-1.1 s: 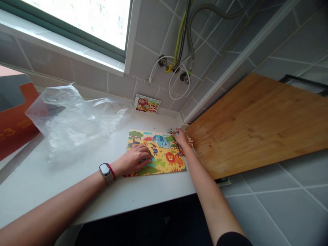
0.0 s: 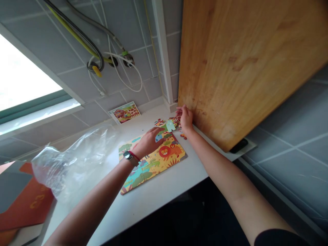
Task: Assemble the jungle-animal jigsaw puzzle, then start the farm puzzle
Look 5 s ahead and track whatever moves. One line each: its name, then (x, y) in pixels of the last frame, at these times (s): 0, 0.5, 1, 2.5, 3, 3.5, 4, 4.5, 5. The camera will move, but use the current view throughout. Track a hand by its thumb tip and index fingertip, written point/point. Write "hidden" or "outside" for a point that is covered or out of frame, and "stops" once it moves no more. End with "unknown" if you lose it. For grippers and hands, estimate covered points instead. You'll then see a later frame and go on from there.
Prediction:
multicoloured farmer puzzle piece: hidden hidden hidden (140, 160) (141, 160) (143, 160) (143, 161) (148, 161) (147, 161)
left hand: (165, 139)/(166, 130) (171, 129)/(175, 120) (173, 127)/(178, 118) (145, 171)/(142, 148) (143, 166)/(138, 147) (140, 162)/(135, 146) (133, 151)/(131, 144) (128, 152)/(132, 148) (144, 167)/(142, 160)
right hand: (185, 103)/(176, 109) (193, 102)/(181, 107) (191, 102)/(180, 108) (152, 141)/(153, 143) (146, 163)/(142, 151) (147, 161)/(146, 156) (144, 167)/(135, 159) (143, 166)/(144, 155) (150, 164)/(146, 156)

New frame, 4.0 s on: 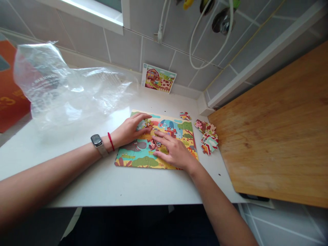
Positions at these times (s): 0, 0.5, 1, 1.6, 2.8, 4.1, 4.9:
red and sky-blue roof puzzle piece: hidden hidden hidden hidden (227, 138) (183, 141) (182, 147)
red puzzle piece with white trim: hidden hidden hidden hidden hidden (161, 142) (149, 123)
multicoloured farmer puzzle piece: (155, 145) (156, 147) (158, 147) (157, 138) stops
left hand: (151, 128)/(152, 118) (148, 126)/(153, 125) (154, 153)/(155, 143) (154, 141)/(155, 136) (153, 141)/(156, 136) (161, 154)/(167, 126) (159, 128)/(157, 129)
right hand: (154, 153)/(149, 138) (151, 150)/(156, 138) (160, 152)/(158, 141) (172, 139)/(171, 129) (222, 136)/(226, 135) (175, 141)/(178, 135) (182, 135)/(184, 132)

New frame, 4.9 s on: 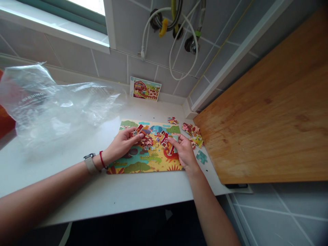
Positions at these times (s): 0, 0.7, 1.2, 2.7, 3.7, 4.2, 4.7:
red barn-window puzzle piece: (165, 139) (162, 140) (174, 135) (172, 135) (170, 135) stops
red puzzle piece with white trim: (138, 130) (134, 125) (136, 126) (138, 126) (150, 126) (163, 128) (164, 139)
left hand: (147, 134)/(146, 135) (141, 128)/(142, 126) (141, 129)/(143, 128) (143, 130)/(143, 132) (146, 139)/(145, 139) (137, 132)/(144, 125) (137, 134)/(138, 127)
right hand: (169, 138)/(171, 135) (163, 142)/(164, 135) (175, 135)/(177, 131) (174, 135)/(172, 134) (156, 131)/(156, 133) (170, 128)/(167, 125) (166, 133)/(164, 134)

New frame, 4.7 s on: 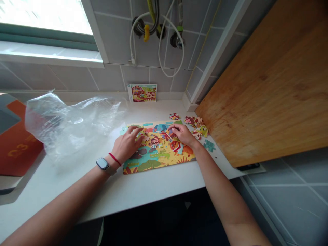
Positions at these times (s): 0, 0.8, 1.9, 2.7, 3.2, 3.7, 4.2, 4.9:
red puzzle piece with white trim: (169, 135) (180, 118) (152, 136) (151, 136) (150, 136) (152, 139) stops
red and blue puzzle piece: (165, 135) (165, 135) (167, 130) (173, 129) (165, 128) (157, 129) stops
left hand: (143, 136)/(143, 129) (155, 149)/(159, 147) (156, 144)/(152, 134) (154, 143)/(149, 135) (154, 142)/(150, 134) (157, 145)/(153, 139) (157, 146)/(153, 147) (157, 147)/(152, 148)
right hand: (170, 129)/(168, 131) (184, 115)/(182, 115) (163, 132)/(161, 128) (167, 131)/(167, 125) (169, 126)/(170, 126) (161, 131)/(164, 131) (159, 134)/(162, 132) (159, 135)/(162, 132)

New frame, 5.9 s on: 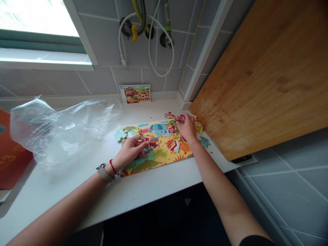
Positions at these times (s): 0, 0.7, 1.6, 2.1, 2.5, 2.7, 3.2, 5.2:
red barn-window puzzle piece: (172, 128) (173, 128) (156, 138) (156, 137) (157, 136) (162, 130) (157, 130) (156, 132)
left hand: (152, 142)/(146, 145) (151, 142)/(146, 144) (154, 147)/(151, 149) (154, 148)/(151, 150) (154, 148)/(151, 150) (155, 149)/(151, 152) (154, 149)/(150, 151) (152, 161)/(153, 156)
right hand: (178, 121)/(181, 114) (168, 133)/(171, 126) (155, 133)/(154, 133) (155, 132)/(152, 133) (155, 131)/(153, 132) (161, 126)/(159, 126) (154, 124)/(152, 124) (160, 145)/(157, 138)

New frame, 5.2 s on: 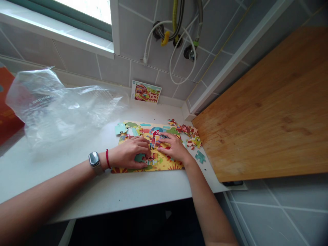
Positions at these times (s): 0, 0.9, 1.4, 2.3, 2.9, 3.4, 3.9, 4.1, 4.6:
red puzzle piece with white trim: (154, 143) (154, 143) (152, 142) (150, 141) stops
left hand: (148, 164)/(150, 159) (155, 168)/(156, 168) stops
right hand: (158, 149)/(156, 141) (155, 148)/(154, 141) (154, 147)/(151, 140) (129, 133)/(131, 126) (174, 127)/(171, 126) (175, 125)/(173, 125) (174, 132)/(175, 129) stops

